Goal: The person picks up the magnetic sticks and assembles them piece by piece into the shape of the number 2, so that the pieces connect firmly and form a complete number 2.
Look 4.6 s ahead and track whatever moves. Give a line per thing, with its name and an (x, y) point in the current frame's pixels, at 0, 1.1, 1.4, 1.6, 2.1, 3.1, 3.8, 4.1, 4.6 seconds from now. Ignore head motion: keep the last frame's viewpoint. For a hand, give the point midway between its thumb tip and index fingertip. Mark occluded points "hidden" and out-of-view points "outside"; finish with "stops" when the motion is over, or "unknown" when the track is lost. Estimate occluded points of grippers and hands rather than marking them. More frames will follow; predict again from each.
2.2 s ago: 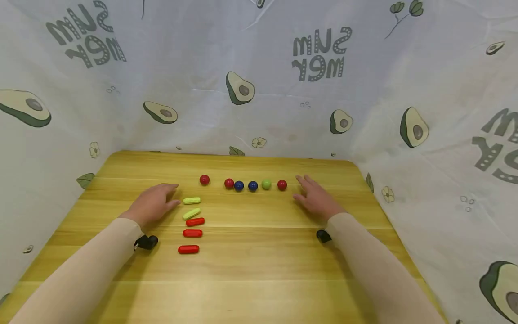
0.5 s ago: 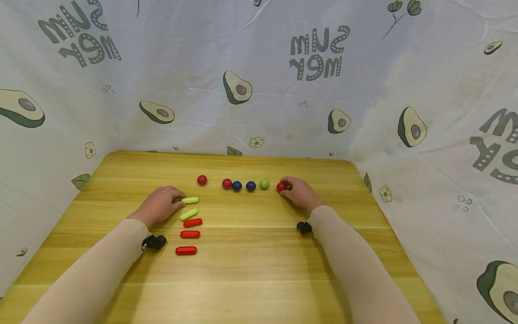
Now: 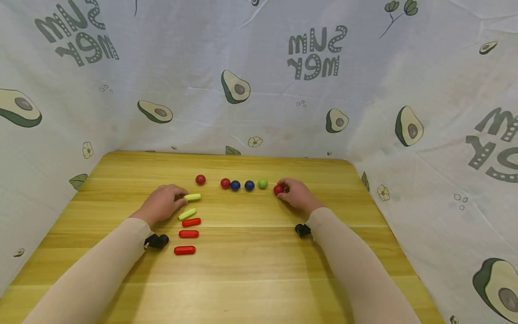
red magnetic ball: (278, 190) (275, 193) (274, 194) (274, 194) (271, 195) (265, 198) stops
yellow-green magnetic stick: (192, 197) (218, 196) (225, 195) (228, 195) (237, 196) (250, 197) stops
left hand: (195, 199) (221, 199) (229, 197) (232, 198) (241, 199) (255, 199) (256, 199) (247, 190) (215, 176)
right hand: (287, 191) (284, 195) (283, 196) (283, 196) (280, 198) (272, 200) stops

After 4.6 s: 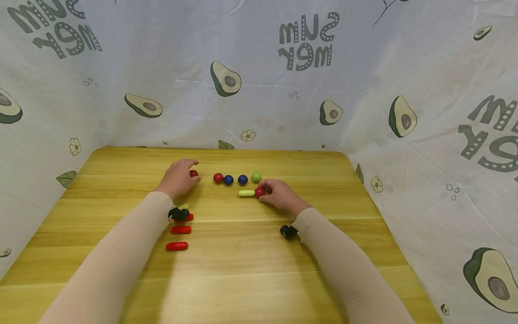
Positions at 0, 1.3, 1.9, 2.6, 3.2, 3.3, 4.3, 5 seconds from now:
red magnetic ball: (193, 175) (193, 176) (196, 174) (207, 185) (218, 189) (220, 190) (230, 192) (234, 193)
left hand: (207, 171) (202, 175) (204, 174) (216, 187) (228, 191) (230, 192) (240, 194) (244, 195)

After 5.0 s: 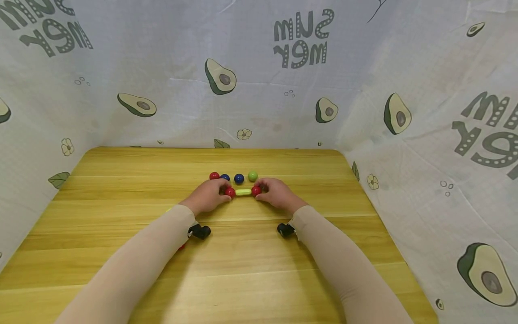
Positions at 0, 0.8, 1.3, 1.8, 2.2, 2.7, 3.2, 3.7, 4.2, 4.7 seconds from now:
yellow-green magnetic stick: (177, 208) (177, 208) (177, 208) (177, 208) (176, 208) (177, 206) (177, 205) (185, 198) (205, 197) (226, 199)
left hand: (240, 194) (238, 191) (221, 188) (190, 202) (184, 207) (184, 206) (184, 206) (193, 200) (213, 199) (234, 201)

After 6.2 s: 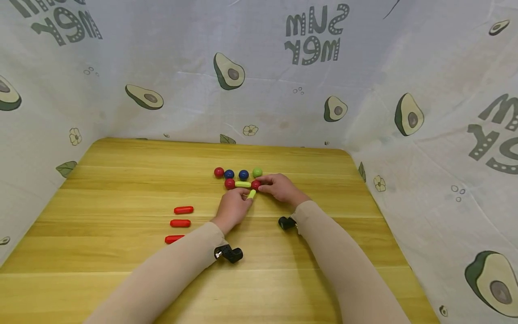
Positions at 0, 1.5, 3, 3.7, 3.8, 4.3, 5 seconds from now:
left hand: (261, 197) (264, 200) (260, 197) (230, 173) (229, 172) (231, 173) (225, 174)

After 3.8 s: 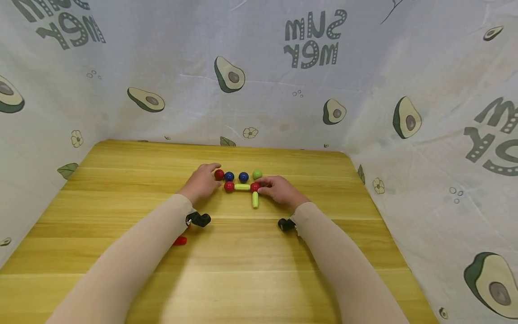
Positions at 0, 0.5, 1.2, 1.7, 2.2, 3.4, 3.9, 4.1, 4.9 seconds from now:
red magnetic ball: (219, 175) (219, 175) (214, 177) (212, 180) (228, 197) (250, 213) (253, 212) stops
left hand: (229, 174) (231, 175) (225, 176) (222, 181) (238, 199) (261, 215) (264, 214) stops

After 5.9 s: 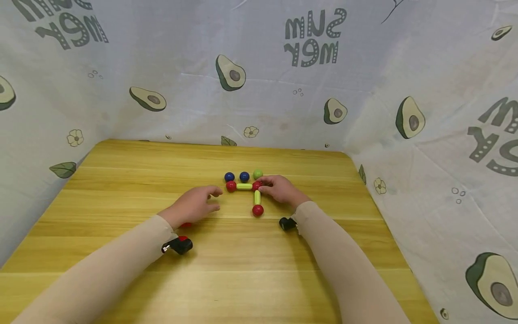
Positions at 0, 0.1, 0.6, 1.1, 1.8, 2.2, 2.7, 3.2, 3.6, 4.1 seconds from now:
red magnetic stick: (185, 207) (185, 207) (185, 207) (188, 209) (188, 208) (192, 208) (203, 205) (220, 205) (231, 205) (238, 206)
left hand: (230, 201) (221, 200) (198, 204) (194, 209) (195, 210) (199, 209) (210, 206) (226, 206) (238, 207) (245, 207)

